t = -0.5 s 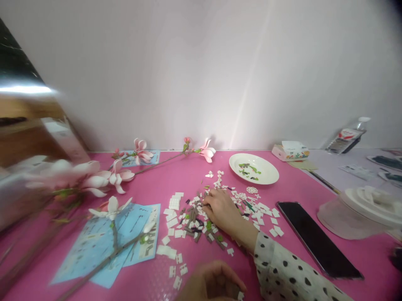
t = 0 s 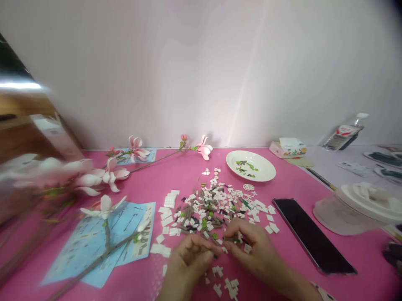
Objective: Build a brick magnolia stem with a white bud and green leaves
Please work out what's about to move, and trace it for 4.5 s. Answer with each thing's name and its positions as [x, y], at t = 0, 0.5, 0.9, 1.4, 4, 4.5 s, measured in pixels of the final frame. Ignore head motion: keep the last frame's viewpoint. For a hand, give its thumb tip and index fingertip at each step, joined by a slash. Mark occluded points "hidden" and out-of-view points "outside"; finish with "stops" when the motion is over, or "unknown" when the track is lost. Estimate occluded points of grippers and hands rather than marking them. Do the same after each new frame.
gray-brown brick stem: [209, 249] [211, 253] [211, 258] [211, 259] [204, 244] [197, 238]
gray-brown stem connector: [232, 241] [234, 261] [234, 263] [233, 262] hidden hidden
left hand: [213, 251]/[211, 250] [216, 257]/[211, 251] [216, 263]/[210, 260] [217, 261]/[210, 262] [211, 249]/[207, 249] [203, 240]/[197, 238]
right hand: [228, 238]/[229, 243] [231, 265]/[229, 264] [232, 265]/[230, 264] [231, 264]/[231, 265] [249, 223]/[245, 227] [236, 229]/[229, 231]

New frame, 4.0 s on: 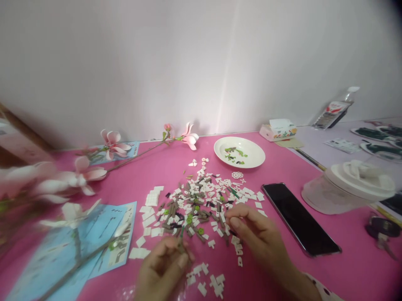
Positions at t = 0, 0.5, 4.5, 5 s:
gray-brown brick stem: [182, 247] [175, 240] hidden [174, 239]
left hand: [188, 253]/[186, 251] [181, 242]/[176, 239] unknown
right hand: [232, 218]/[228, 222] [221, 223]/[213, 226] [204, 238]/[200, 244] [208, 234]/[203, 240]

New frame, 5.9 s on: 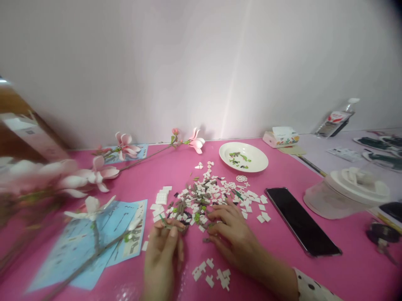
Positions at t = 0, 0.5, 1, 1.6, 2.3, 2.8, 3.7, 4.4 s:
gray-brown brick stem: [171, 227] [171, 223] [177, 227] [189, 233] stops
small black connector pin: hidden hidden [200, 233] [202, 238] [203, 238] [203, 237] [203, 239] [202, 241]
left hand: [180, 223]/[176, 227] [175, 222]/[175, 226] [187, 228]/[179, 228] [196, 234]/[186, 230] [196, 236]/[185, 235] [196, 236]/[186, 234] [197, 236]/[187, 236] [197, 236]/[184, 231]
right hand: [214, 231]/[210, 236] [189, 222]/[186, 225] [204, 230]/[202, 236] [206, 236]/[207, 240] [207, 235]/[207, 237] [208, 234]/[207, 242] [207, 237]/[207, 242] [207, 242]/[205, 242]

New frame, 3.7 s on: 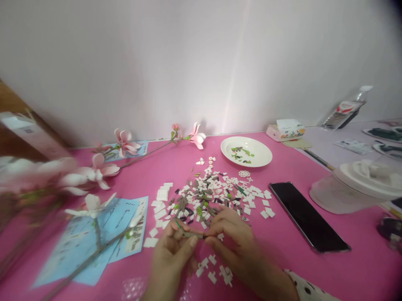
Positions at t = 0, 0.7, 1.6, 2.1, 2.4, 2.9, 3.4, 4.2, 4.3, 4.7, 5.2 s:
gray-brown brick stem: [190, 234] [190, 232] [191, 235] [192, 236] [192, 237] [188, 236] [187, 237] [197, 248] [198, 248] [204, 256] [206, 259]
small black connector pin: [205, 237] [204, 239] [204, 241] [206, 243] [206, 244] [205, 241] [204, 241] [206, 265] [207, 270] [210, 283] [210, 286]
left hand: [198, 233]/[188, 233] [198, 233]/[185, 228] [198, 236]/[187, 237] [199, 238]/[190, 237] [201, 240]/[192, 237] [196, 237]/[192, 234] [197, 237]/[195, 233] [199, 247]/[205, 259] [200, 250]/[208, 262] [204, 256]/[210, 271] [203, 262]/[206, 288]
right hand: [209, 235]/[209, 239] [208, 239]/[207, 240] [207, 240]/[211, 244] [211, 241]/[214, 251] [211, 241]/[214, 251] [210, 243]/[209, 243] [211, 239]/[211, 245] [205, 276]/[201, 236] [205, 280]/[200, 234] outside/[195, 249] outside/[193, 256]

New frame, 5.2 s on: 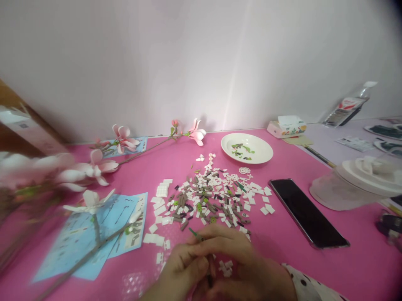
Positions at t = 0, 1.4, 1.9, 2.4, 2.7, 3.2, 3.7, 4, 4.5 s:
gray-brown brick stem: [207, 255] [183, 225] [184, 226] [183, 229] [183, 228] [185, 228] [183, 228] [186, 231] [187, 232]
small black connector pin: [210, 282] [194, 240] [195, 238] [197, 235] [197, 234] [199, 233] [198, 235] [200, 236] [201, 237]
short gray-brown connector: hidden [208, 232] [203, 237] [203, 237] [203, 237] [205, 236] [204, 237] [204, 238] [205, 241]
left hand: [203, 258]/[206, 283] [190, 225]/[192, 236] [192, 226]/[191, 233] [194, 226]/[191, 229] [195, 228]/[192, 227] [195, 229]/[194, 221] [196, 229]/[189, 227] [198, 232]/[193, 228] [199, 233]/[202, 237]
right hand: [207, 298]/[193, 253] [213, 225]/[209, 232] [209, 237]/[206, 239] [208, 236]/[205, 241] [206, 235]/[206, 242] [207, 237]/[207, 237] [207, 239]/[207, 240] [208, 240]/[209, 243] [210, 242]/[212, 245]

